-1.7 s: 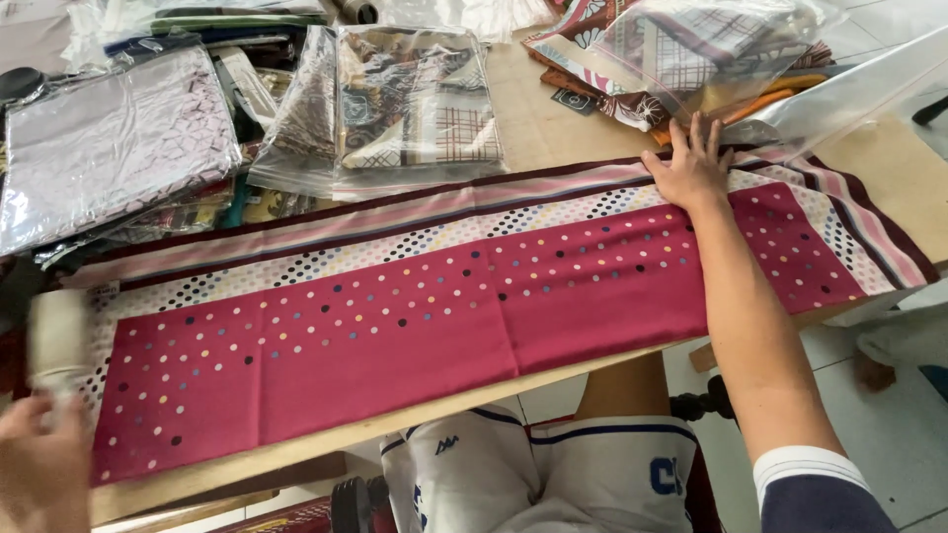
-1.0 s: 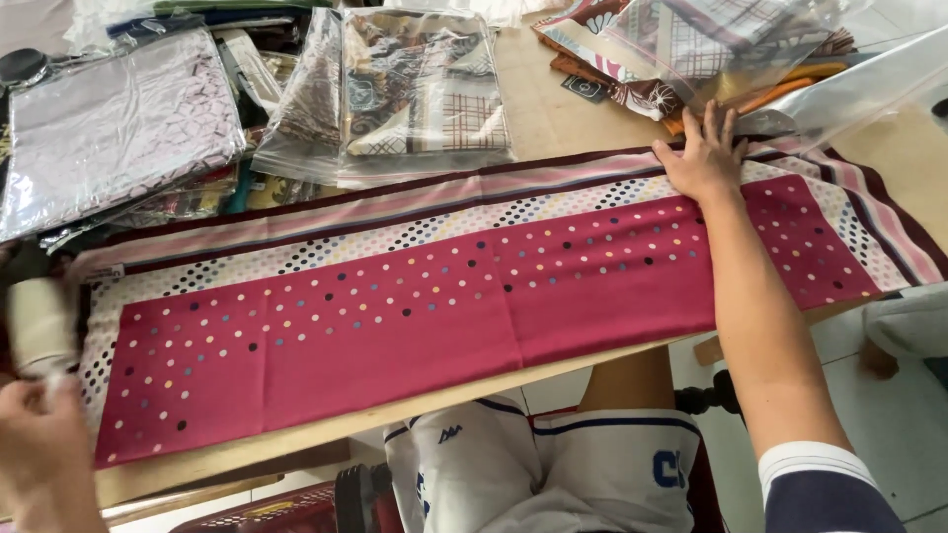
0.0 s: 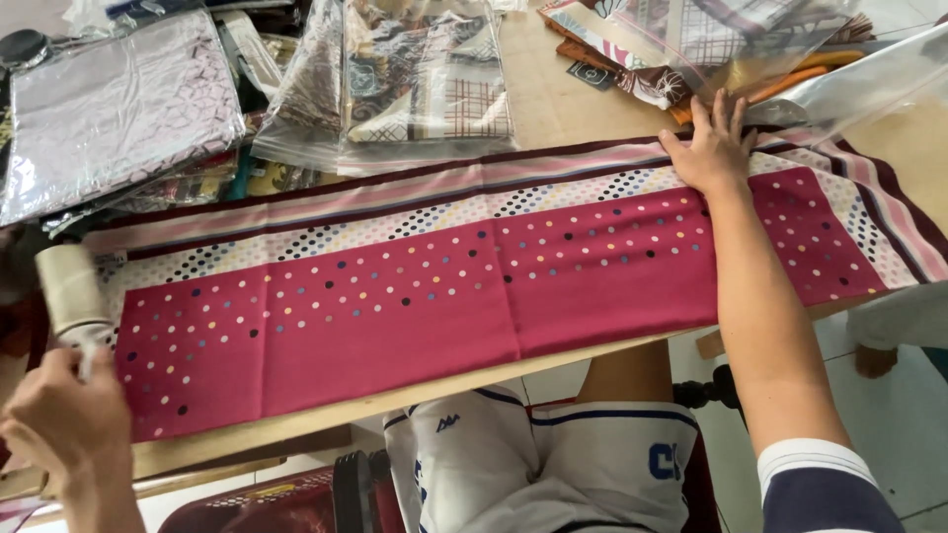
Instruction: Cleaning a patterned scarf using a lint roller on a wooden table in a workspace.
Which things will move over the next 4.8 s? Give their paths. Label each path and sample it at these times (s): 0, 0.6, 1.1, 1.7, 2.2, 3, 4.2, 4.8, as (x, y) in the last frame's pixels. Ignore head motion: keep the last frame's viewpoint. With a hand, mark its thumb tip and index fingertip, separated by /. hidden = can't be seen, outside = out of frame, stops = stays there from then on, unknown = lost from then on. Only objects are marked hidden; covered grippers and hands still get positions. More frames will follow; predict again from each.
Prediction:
white lint roller: (74, 299) (21, 311) (52, 298) (338, 249) (219, 273) (93, 306) (45, 335) (153, 275)
left hand: (97, 347)/(79, 357) (41, 351)/(24, 360) (67, 338)/(53, 345) (304, 301)/(305, 300) (236, 350)/(249, 342) (123, 354)/(115, 365) (78, 376)/(57, 388) (166, 334)/(160, 347)
right hand: (661, 132)/(694, 99) (679, 120)/(710, 89) (675, 126)/(701, 103) stops

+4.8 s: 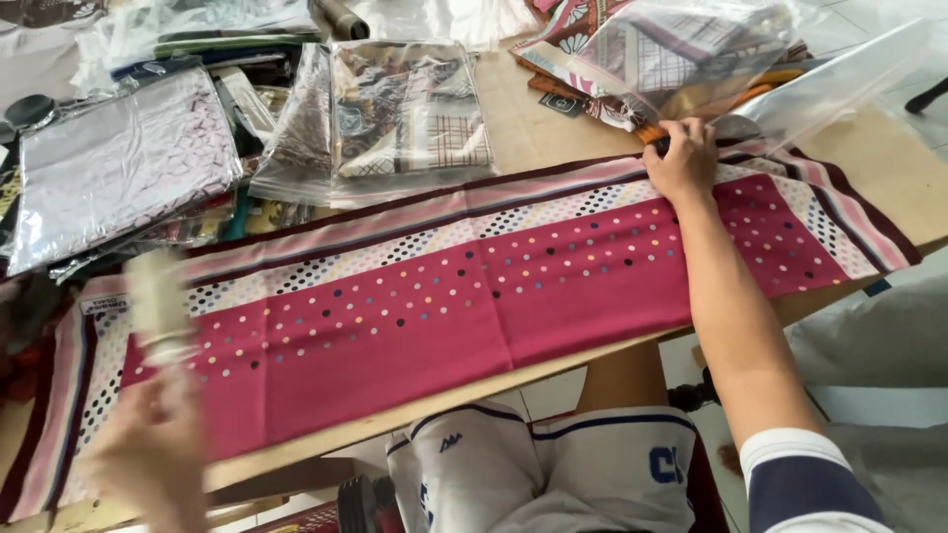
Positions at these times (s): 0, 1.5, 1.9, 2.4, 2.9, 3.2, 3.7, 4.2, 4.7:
white lint roller: (161, 315) (117, 340) (360, 225) (400, 226) (446, 172) (508, 167) (596, 191) (706, 150) (599, 250)
left hand: (174, 372)/(168, 386) (142, 393)/(139, 416) (402, 304)/(414, 309) (357, 325)/(286, 311) (368, 327)/(285, 302) (368, 327)/(287, 307) (371, 324)/(289, 308) (365, 325)/(282, 305) (450, 350)/(385, 280)
right hand: (652, 144)/(662, 122) (631, 164)/(644, 147) (397, 332)/(376, 310) (444, 216)/(447, 206) (491, 188)/(492, 167) (550, 184)/(551, 167) (646, 190)/(653, 179) (752, 204)/(767, 188) (641, 284)/(644, 280)

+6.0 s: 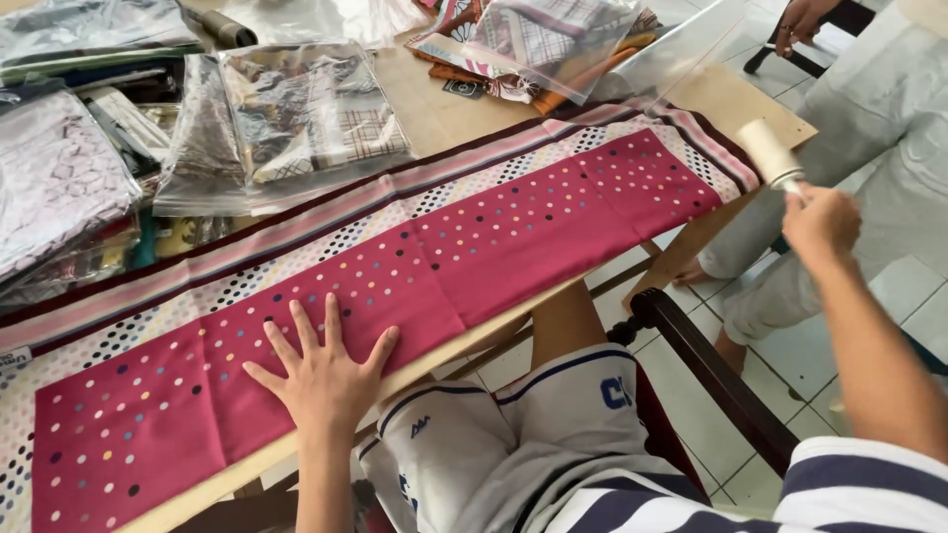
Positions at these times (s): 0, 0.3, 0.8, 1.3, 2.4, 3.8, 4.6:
white lint roller: (775, 160) (619, 210) (720, 159) (472, 283) (315, 334) (44, 364) outside
left hand: (394, 328)/(327, 292) (394, 331)/(326, 296) (396, 336)/(329, 299) (379, 337)/(315, 307) (291, 383)/(283, 396) (47, 434)/(39, 452) outside
right hand: (788, 197)/(793, 189) (673, 253)/(666, 228) (733, 205)/(743, 177) (508, 346)/(503, 326) (482, 185)/(481, 152) (485, 174)/(486, 150) (488, 174)/(488, 150)

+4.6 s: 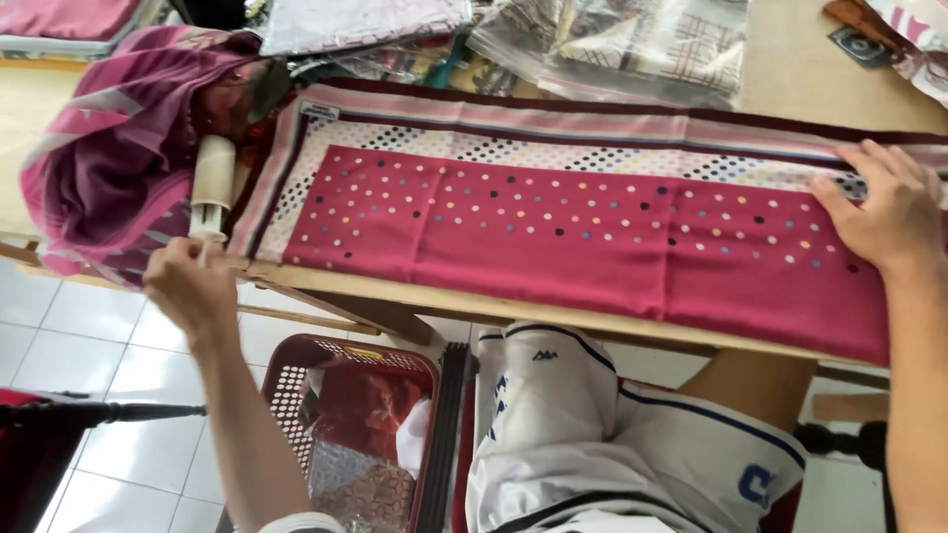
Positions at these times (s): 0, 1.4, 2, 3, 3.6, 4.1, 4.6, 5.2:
white lint roller: (212, 184) (324, 152) (282, 135) (387, 162) (301, 163) (408, 243) (345, 144) (353, 112)
left hand: (219, 245)/(207, 248) (302, 195)/(293, 193) (275, 188)/(265, 184) (356, 216)/(347, 214) (368, 249)/(323, 241) (448, 294)/(417, 296) (387, 197)/(331, 190) (393, 193)/(330, 186)
right hand: (818, 180)/(839, 151) (821, 186)/(846, 153) (821, 183)/(844, 152) (825, 186)/(845, 155) (675, 219)/(676, 197) (433, 269)/(431, 173) (410, 157)/(406, 141) (427, 127)/(424, 107)

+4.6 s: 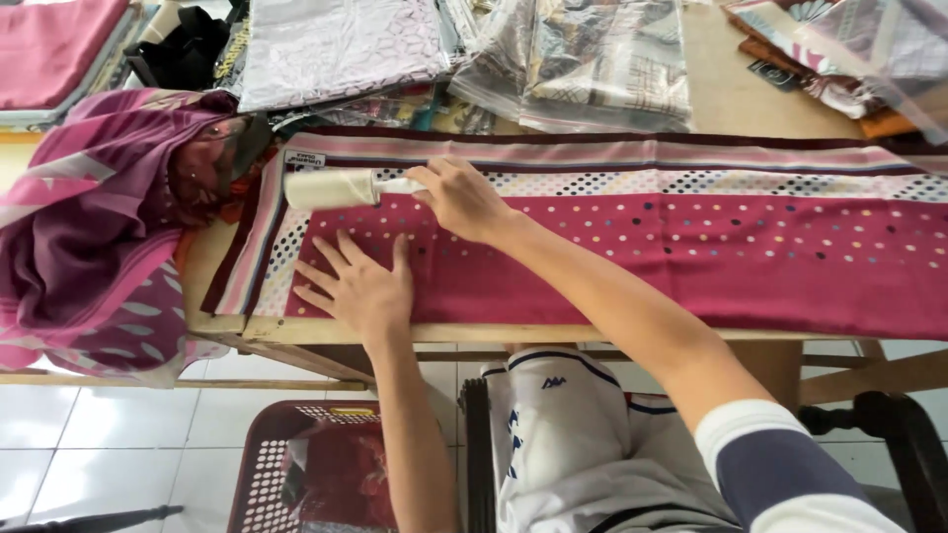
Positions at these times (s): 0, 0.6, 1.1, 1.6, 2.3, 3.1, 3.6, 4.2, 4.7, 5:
white lint roller: (345, 188) (347, 157) (437, 174) (530, 227) (600, 172) (611, 189) (661, 198) (676, 184) (703, 155) (702, 170)
left hand: (397, 235)/(335, 235) (403, 231)/(332, 231) (407, 233)/(335, 238) (490, 241)/(429, 199) (527, 262)/(459, 222) stops
right hand: (412, 195)/(406, 180) (422, 166)/(418, 148) (508, 174)/(504, 159) (605, 234)/(597, 225) (669, 180)/(660, 164) (676, 204)/(674, 191) (734, 197)/(719, 181) (744, 181)/(739, 171) (774, 165)/(762, 158) (769, 175)/(762, 164)

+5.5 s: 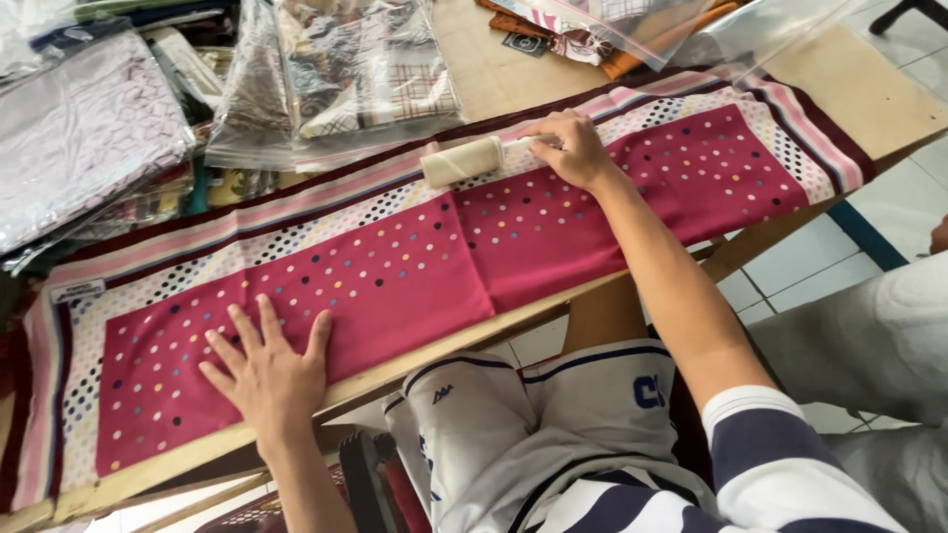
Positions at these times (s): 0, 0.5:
white lint roller: (474, 158) (417, 245)
left hand: (325, 311)/(255, 294) (386, 315)/(306, 263)
right hand: (530, 143)/(520, 135) (478, 224)/(472, 215)

